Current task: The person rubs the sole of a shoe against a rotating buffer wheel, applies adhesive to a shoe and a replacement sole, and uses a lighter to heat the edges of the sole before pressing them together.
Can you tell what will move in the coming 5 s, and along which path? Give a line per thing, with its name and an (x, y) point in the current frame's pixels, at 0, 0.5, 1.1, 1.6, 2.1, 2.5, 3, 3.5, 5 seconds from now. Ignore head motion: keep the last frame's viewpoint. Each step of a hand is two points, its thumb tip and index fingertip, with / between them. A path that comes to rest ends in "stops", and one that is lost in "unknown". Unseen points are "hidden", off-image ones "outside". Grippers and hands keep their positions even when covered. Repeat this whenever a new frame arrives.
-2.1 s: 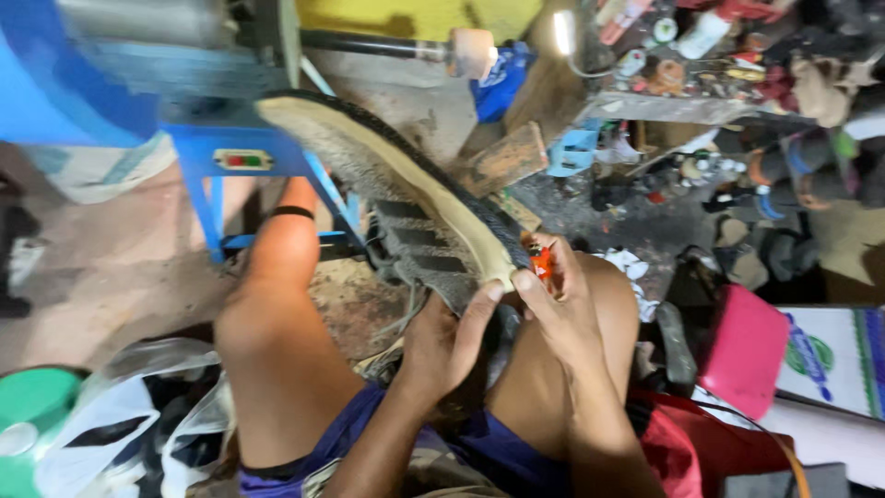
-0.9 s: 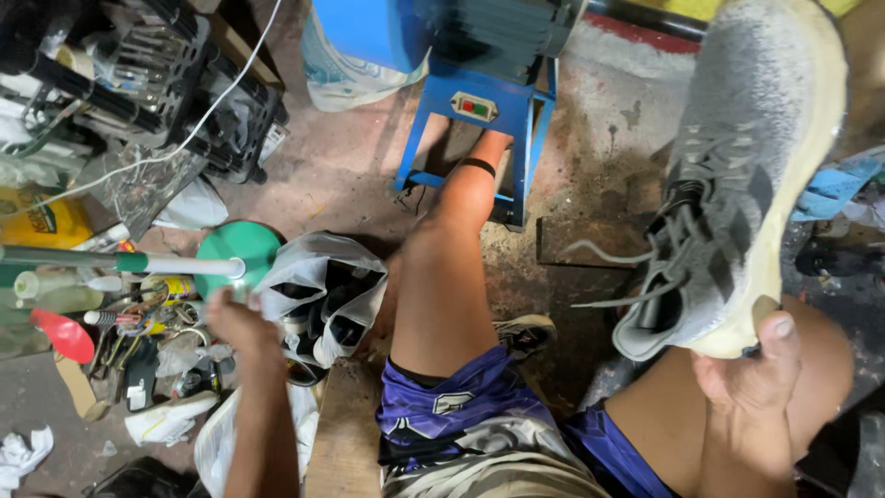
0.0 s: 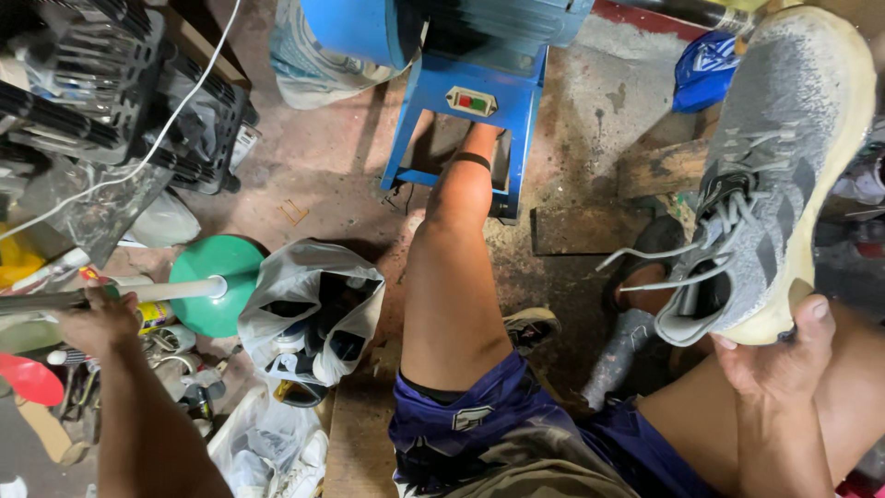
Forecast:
grey knit sneaker with cream sole: (767, 187) (745, 191) (665, 221) (758, 207) (712, 190) (684, 187) (662, 187) (651, 192) (674, 207)
orange lighter: hidden hidden (725, 310) (787, 308) (795, 367) (736, 357) (727, 347) (719, 349) (768, 339)
green and white stand fan: (108, 293) (112, 282) (307, 252) hidden hidden hidden hidden hidden hidden
left hand: (91, 277)/(70, 283) (100, 276)/(87, 269) (471, 336)/(451, 323) (742, 324)/(703, 308) (743, 305)/(724, 301) (751, 310)/(726, 286) (726, 311)/(708, 293) (719, 312)/(707, 293) (699, 288)/(651, 316)
right hand: (825, 307)/(762, 267) (803, 311)/(741, 274) (706, 327)/(711, 291) (772, 327)/(760, 281) (839, 347)/(773, 352) (757, 334)/(720, 362) (751, 330)/(702, 349) (745, 332)/(698, 357) (735, 334)/(741, 351)

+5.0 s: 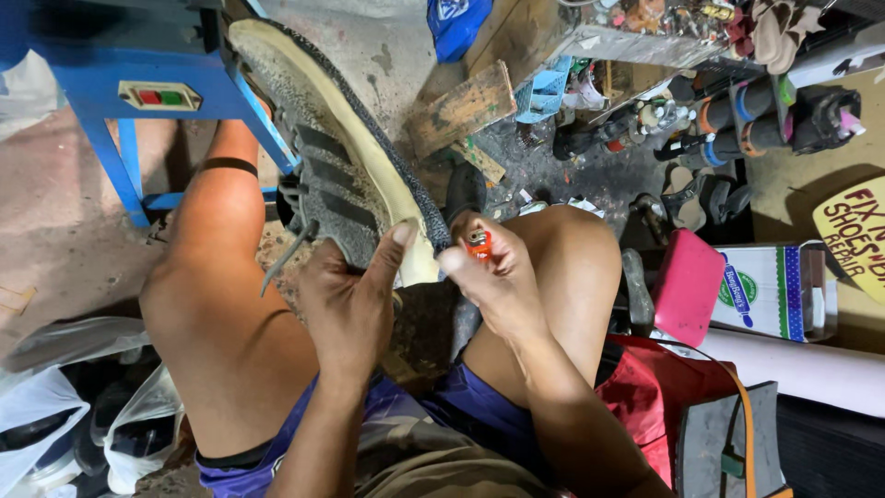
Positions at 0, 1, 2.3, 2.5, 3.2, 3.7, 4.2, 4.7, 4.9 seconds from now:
grey knit sneaker with cream sole: (346, 159) (346, 165) (368, 219) (374, 223) (366, 215) (357, 225) (371, 197) (356, 204) (357, 202)
orange lighter: (480, 246) (469, 269) (575, 199) (657, 152) (668, 108) (716, 25) (677, 30) (636, 35) hidden
left hand: (401, 228)/(380, 271) (401, 224)/(372, 266) (383, 242)/(379, 224) (376, 244)/(371, 223) (371, 246)/(369, 231) (370, 250)/(364, 233) (388, 238)/(379, 223) (373, 232)/(373, 223) (384, 229)/(384, 220)
right hand: (452, 254)/(470, 265) (438, 261)/(443, 251) (584, 196)/(560, 188) (670, 157)/(652, 147) (672, 104)/(664, 98) (711, 47)/(708, 45) (697, 33)/(717, 20) (564, 106)/(549, 102) (409, 207)/(411, 177)

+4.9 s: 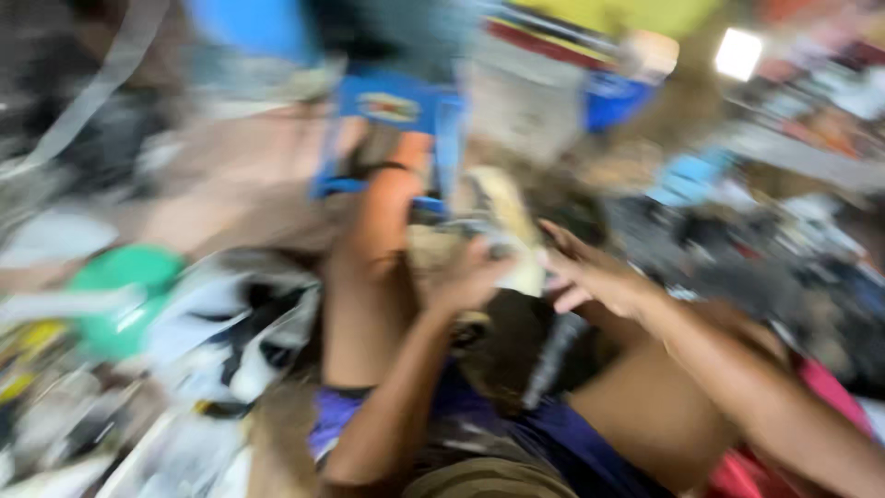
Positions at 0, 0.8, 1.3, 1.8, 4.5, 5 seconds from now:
grey knit sneaker with cream sole: (501, 232) (474, 220) (494, 220) (496, 200) hidden hidden
green and white stand fan: (69, 303) (69, 303) outside outside (24, 283) (49, 278)
left hand: (516, 263)/(517, 256) (122, 348)/(143, 348) outside (67, 336)/(44, 344) outside outside
right hand: (551, 251)/(554, 227) (532, 222)/(509, 230) (547, 222)/(525, 225) (558, 206)/(528, 214) unknown

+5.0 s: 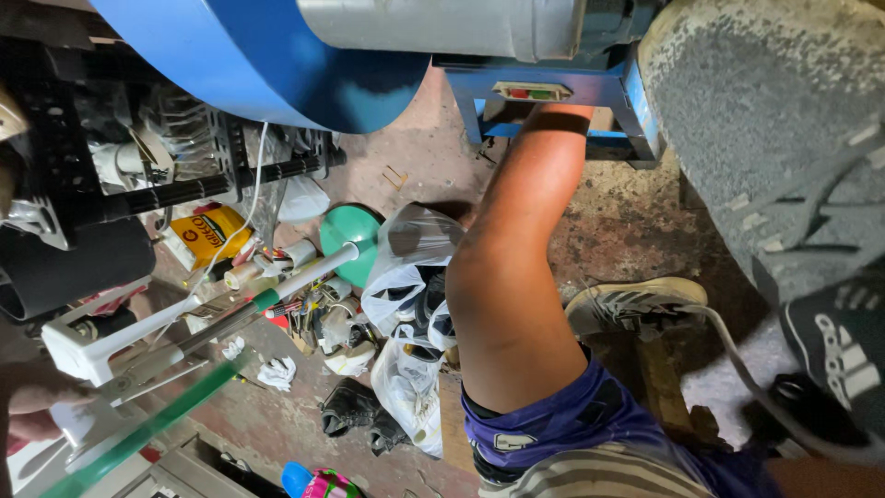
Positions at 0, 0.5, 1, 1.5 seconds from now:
grey knit sneaker with cream sole: hidden (760, 196) (787, 161) (777, 165)
green and white stand fan: (265, 299) (253, 314) (223, 327) (223, 327)
left hand: (145, 386)/(157, 387) (113, 401)/(110, 396) (345, 311)/(338, 303) (386, 404)/(396, 400)

